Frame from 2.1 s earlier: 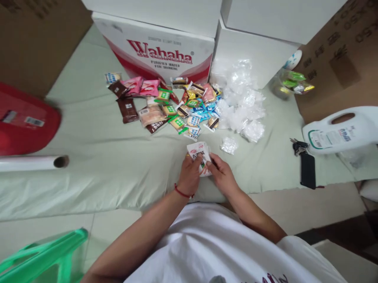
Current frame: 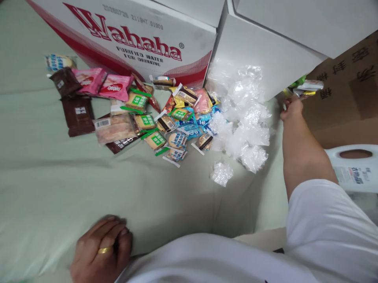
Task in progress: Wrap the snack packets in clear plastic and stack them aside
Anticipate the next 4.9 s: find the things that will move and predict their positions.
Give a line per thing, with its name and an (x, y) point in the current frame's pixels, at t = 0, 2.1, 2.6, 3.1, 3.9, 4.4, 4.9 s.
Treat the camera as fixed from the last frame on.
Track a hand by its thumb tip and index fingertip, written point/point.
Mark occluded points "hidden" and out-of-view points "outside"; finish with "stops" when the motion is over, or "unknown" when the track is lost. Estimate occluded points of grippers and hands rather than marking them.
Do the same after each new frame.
clear plastic wrap sheet: (221, 174) (174, 181) (177, 184) (177, 185) (186, 184) (192, 183) (197, 177)
left hand: (126, 229)/(128, 226) (150, 215)/(148, 203) (150, 204)/(158, 200) (147, 206)/(154, 205) (130, 210)/(132, 201) (153, 195)/(158, 196) (162, 200)/(165, 195)

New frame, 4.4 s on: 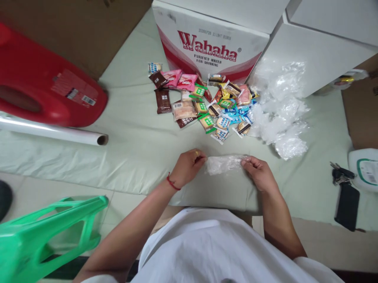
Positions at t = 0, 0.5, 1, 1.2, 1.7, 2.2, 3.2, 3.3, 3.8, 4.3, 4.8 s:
clear plastic wrap sheet: (224, 164) (230, 160) (216, 159) (214, 156) (212, 154) (214, 163) (212, 172) (209, 173) (212, 170) (221, 174) (229, 166)
left hand: (204, 158)/(206, 161) (208, 166)/(209, 163) (201, 163)/(198, 167) (197, 161)/(193, 164) (197, 160)/(192, 163) (206, 157)/(200, 156) (199, 146)/(194, 156) (199, 146)/(194, 156) (192, 149)/(186, 150) (212, 162)/(208, 158) (221, 182)/(226, 184)
right hand: (242, 161)/(243, 167) (249, 163)/(253, 155) (236, 163)/(234, 162) (235, 164)/(231, 168) (222, 172)/(224, 173) (229, 177)/(229, 174) (231, 165)/(228, 164) (230, 163)/(228, 164) (234, 154)/(234, 157) (238, 155)/(236, 154) (254, 160)/(233, 156)

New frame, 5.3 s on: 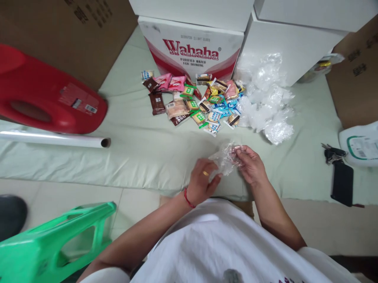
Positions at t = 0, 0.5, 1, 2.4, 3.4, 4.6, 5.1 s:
clear plastic wrap sheet: (225, 158) (238, 162) (226, 157) (225, 159) (224, 162) (212, 171) (217, 164)
left hand: (219, 173)/(218, 168) (220, 163)/(227, 171) (226, 166)/(222, 165) (207, 160)/(208, 162) (216, 155)/(215, 160) (183, 163)/(183, 145) (198, 150)/(198, 160)
right hand: (237, 150)/(237, 149) (248, 145)/(246, 144) (238, 176)/(236, 170) (254, 159)/(248, 169) (225, 158)/(226, 162) (230, 154)/(230, 146) (232, 141)/(233, 144)

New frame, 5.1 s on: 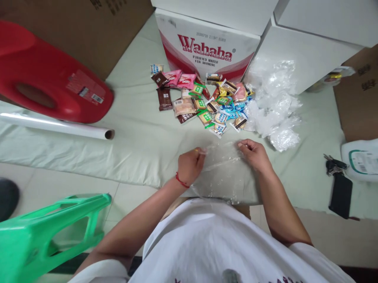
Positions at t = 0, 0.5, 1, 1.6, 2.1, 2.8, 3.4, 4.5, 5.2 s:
clear plastic wrap sheet: (220, 167) (218, 158) (217, 155) (216, 161) (217, 160) (213, 165) (210, 165) (209, 164) (214, 167)
left hand: (203, 151)/(202, 160) (191, 136)/(188, 141) (192, 136)/(188, 140) (190, 135)/(186, 139) (190, 135)/(187, 139) (194, 145)/(198, 143) unknown
right hand: (238, 145)/(237, 148) (246, 138)/(245, 138) (228, 153)/(214, 154) (222, 180)/(210, 175) (214, 160)/(212, 175) (211, 180)/(206, 181) (193, 205)/(192, 203) (196, 178)/(200, 167) (182, 190)/(176, 187)

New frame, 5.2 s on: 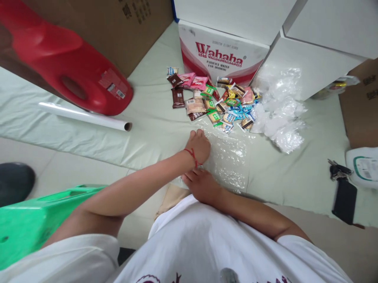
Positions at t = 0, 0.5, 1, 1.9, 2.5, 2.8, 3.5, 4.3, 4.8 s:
clear plastic wrap sheet: (220, 162) (217, 162) (212, 157) (212, 157) (212, 157) (212, 157) (212, 157) (208, 158) (211, 158)
small stack of brown-striped and white snack packets: (246, 123) (246, 123) (246, 125) (227, 122) (227, 126) (246, 123) (204, 152) (211, 149) (211, 149)
left hand: (207, 144)/(207, 142) (207, 151)/(208, 136) (202, 146)/(203, 134) (203, 148)/(205, 134) (204, 148)/(206, 134) (205, 143)/(209, 133) (205, 138)/(215, 131) (193, 137)/(201, 128) (185, 150)/(194, 139)
right hand: (188, 183)/(183, 179) (210, 159)/(207, 154) (249, 127)/(242, 117) (234, 120)/(222, 117) (231, 132)/(223, 125) (246, 132)/(248, 125) (210, 155)/(203, 144) (229, 128)/(232, 125) (243, 141)/(244, 144)

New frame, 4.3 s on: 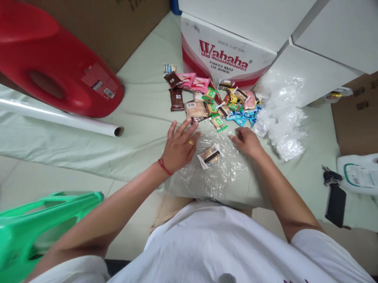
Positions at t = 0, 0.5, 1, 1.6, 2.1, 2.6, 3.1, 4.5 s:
clear plastic wrap sheet: (210, 167) (214, 167) (217, 168) (215, 165) (215, 165) (212, 166) (211, 166) (215, 174)
green cracker packet: (219, 123) (219, 123) (219, 123) (222, 120) (234, 142) (227, 159) (218, 158) (218, 158)
left hand: (195, 144)/(203, 135) (186, 157)/(195, 145) (175, 162)/(183, 160) (169, 164)/(176, 168) (169, 164)/(176, 168) (191, 133)/(193, 124) (203, 136)/(203, 124) (176, 182)/(184, 183)
right hand: (232, 135)/(234, 130) (245, 148)/(246, 151) (250, 141)/(246, 142) (220, 125)/(224, 121) (234, 147)/(236, 132) (227, 169)/(220, 153) (224, 150)/(221, 131) (242, 166)/(230, 163)

